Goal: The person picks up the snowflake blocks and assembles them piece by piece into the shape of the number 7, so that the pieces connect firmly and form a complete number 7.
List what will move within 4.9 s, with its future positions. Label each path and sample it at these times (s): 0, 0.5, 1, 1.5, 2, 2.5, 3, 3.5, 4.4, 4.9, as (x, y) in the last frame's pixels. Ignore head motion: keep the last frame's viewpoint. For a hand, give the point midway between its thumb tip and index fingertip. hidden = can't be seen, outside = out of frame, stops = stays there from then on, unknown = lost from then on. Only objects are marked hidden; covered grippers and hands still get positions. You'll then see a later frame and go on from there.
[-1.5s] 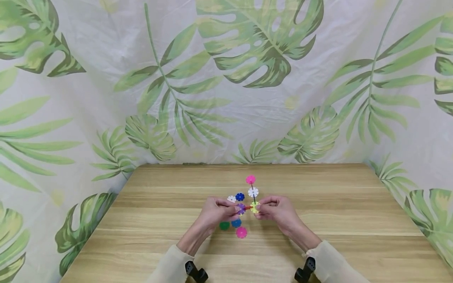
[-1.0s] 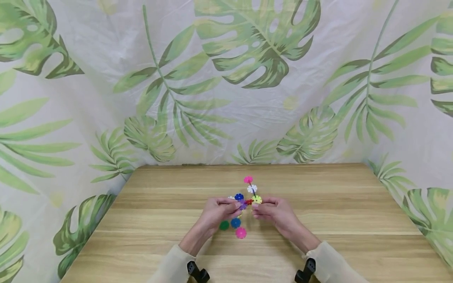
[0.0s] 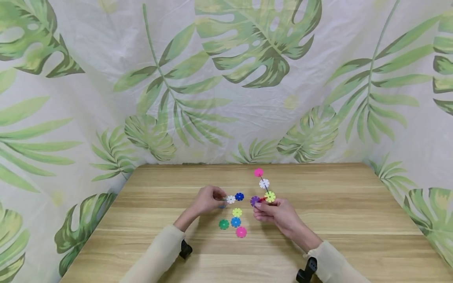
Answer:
light blue snowflake block: hidden (223, 202) (222, 202) (223, 205) (231, 203) (240, 206) (245, 206) stops
left hand: (219, 200) (216, 203) (215, 203) (213, 202) (221, 202) (230, 206) (234, 207) (236, 209) (237, 211) (231, 211)

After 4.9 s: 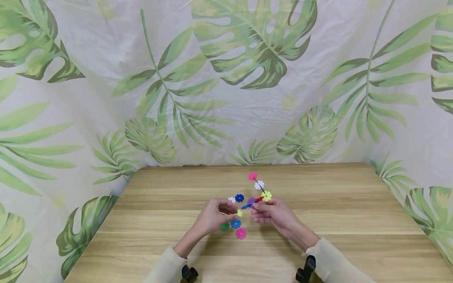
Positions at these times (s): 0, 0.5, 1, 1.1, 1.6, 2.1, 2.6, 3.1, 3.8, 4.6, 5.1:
multicolored snowflake block assembly: (266, 196) (270, 198) (268, 199) (268, 199) (266, 200) (265, 201) (267, 200) (267, 199) (267, 201) (270, 198) (275, 195)
purple snowflake block: (252, 202) (255, 204) (254, 205) (254, 205) (251, 207) (251, 207) (253, 206) (253, 205) (253, 206) (257, 206) (261, 202)
light blue snowflake block: (246, 207) (249, 208) (248, 209) (247, 209) (245, 211) (244, 211) (246, 210) (246, 210) (247, 210) (251, 210) (255, 206)
green snowflake block: (224, 227) (225, 224) (224, 225) (224, 225) (225, 225) (223, 226) (232, 217) (238, 213) (239, 214) (244, 213) (248, 209)
left hand: (230, 212) (218, 222) (217, 224) (217, 224) (217, 224) (214, 223) (223, 214) (228, 211) (230, 211) (233, 209) (227, 202)
right hand: (244, 206) (247, 207) (246, 208) (246, 208) (243, 210) (243, 210) (244, 209) (245, 208) (244, 210) (238, 214) (242, 211)

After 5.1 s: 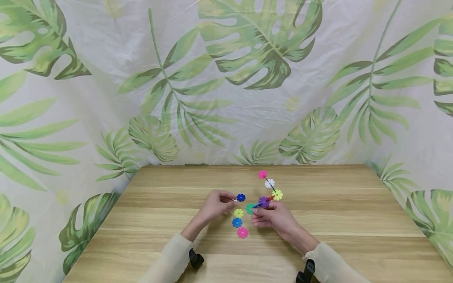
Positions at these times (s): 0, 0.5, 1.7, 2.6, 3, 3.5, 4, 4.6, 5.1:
white snowflake block: (234, 200) (233, 199) (233, 205) (241, 211) (243, 211) (244, 211) (245, 210) stops
left hand: (229, 201) (226, 199) (224, 203) (232, 210) (235, 211) (235, 211) (235, 210) (231, 207) (231, 196)

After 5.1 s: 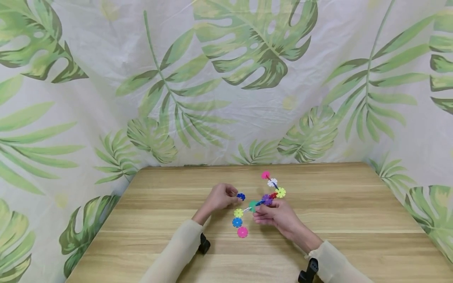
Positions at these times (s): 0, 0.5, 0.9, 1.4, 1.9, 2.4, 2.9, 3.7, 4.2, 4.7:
multicolored snowflake block assembly: (280, 193) (280, 193) (278, 192) (278, 192) (282, 190) (284, 190) (285, 190) (283, 193) (283, 192) (290, 188)
purple snowflake block: (267, 200) (266, 200) (264, 200) (264, 199) (268, 198) (270, 197) (270, 197) (269, 199) (268, 197) (276, 195)
light blue snowflake block: (260, 203) (259, 203) (257, 203) (257, 202) (261, 201) (263, 199) (263, 199) (262, 202) (261, 199) (270, 198)
green snowflake block: (253, 207) (252, 207) (251, 206) (251, 206) (255, 204) (257, 203) (256, 203) (255, 204) (254, 202) (263, 202)
white snowflake block: (247, 210) (246, 210) (245, 210) (244, 209) (248, 207) (250, 205) (249, 205) (249, 206) (249, 204) (257, 205)
dark blue snowflake block: (241, 197) (241, 195) (240, 196) (239, 200) (240, 201) (241, 207) (242, 209) (242, 210) (242, 208) (250, 210)
left hand: (231, 196) (233, 195) (232, 198) (229, 198) (230, 199) (232, 205) (233, 206) (233, 209) (233, 206) (239, 208)

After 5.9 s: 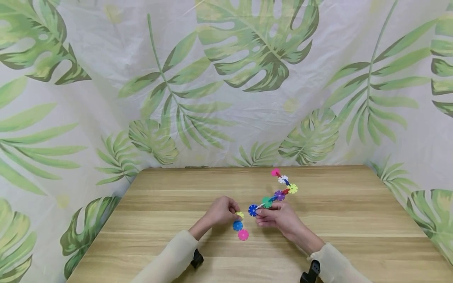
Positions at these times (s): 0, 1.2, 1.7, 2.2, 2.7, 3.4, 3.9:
multicolored snowflake block assembly: (293, 189) (293, 189) (293, 188) (291, 189) (292, 192) (297, 191) (308, 187)
purple snowflake block: (280, 196) (280, 195) (280, 195) (278, 195) (278, 198) (283, 197) (293, 192)
light blue snowflake block: (273, 199) (273, 199) (273, 198) (272, 199) (272, 202) (276, 199) (286, 195)
green snowflake block: (267, 203) (267, 203) (267, 202) (265, 203) (265, 205) (269, 202) (279, 198)
white snowflake block: (260, 206) (260, 206) (260, 205) (258, 206) (258, 209) (262, 206) (272, 200)
dark blue snowflake block: (253, 211) (253, 210) (253, 209) (252, 210) (251, 213) (255, 209) (266, 203)
yellow snowflake block: (241, 215) (243, 213) (245, 213) (245, 214) (246, 215) (247, 213) (258, 207)
left hand: (232, 215) (233, 212) (234, 215) (235, 216) (236, 217) (237, 216) (230, 225)
right hand: (248, 211) (247, 211) (247, 210) (246, 211) (246, 212) (247, 212) (257, 205)

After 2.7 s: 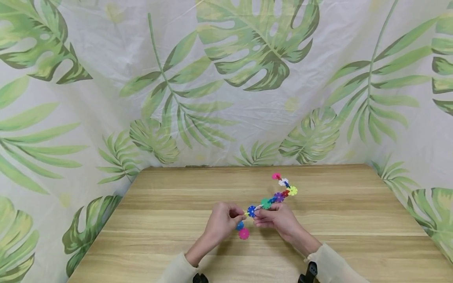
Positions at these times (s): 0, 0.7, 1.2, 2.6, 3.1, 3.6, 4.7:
multicolored snowflake block assembly: (292, 191) (298, 190) (309, 186) (307, 186) (305, 186) stops
purple snowflake block: (279, 197) (284, 196) (294, 191) (293, 191) (291, 191) stops
light blue snowflake block: (273, 200) (276, 198) (287, 194) (286, 194) (285, 193) stops
green snowflake block: (265, 204) (269, 201) (280, 196) stops
white snowflake block: (258, 208) (262, 205) (273, 199) stops
dark blue snowflake block: (252, 211) (255, 208) (266, 202) stops
yellow snowflake block: (246, 214) (248, 212) (259, 206) stops
light blue snowflake block: (240, 226) (240, 226) (239, 224) (240, 219) (243, 212) (247, 210) (250, 210)
left hand: (237, 215) (238, 214) (231, 224) (229, 215) (233, 209) (238, 208) (241, 209)
right hand: (246, 211) (247, 211) (258, 204) (257, 204) (255, 204) (255, 205) (251, 207)

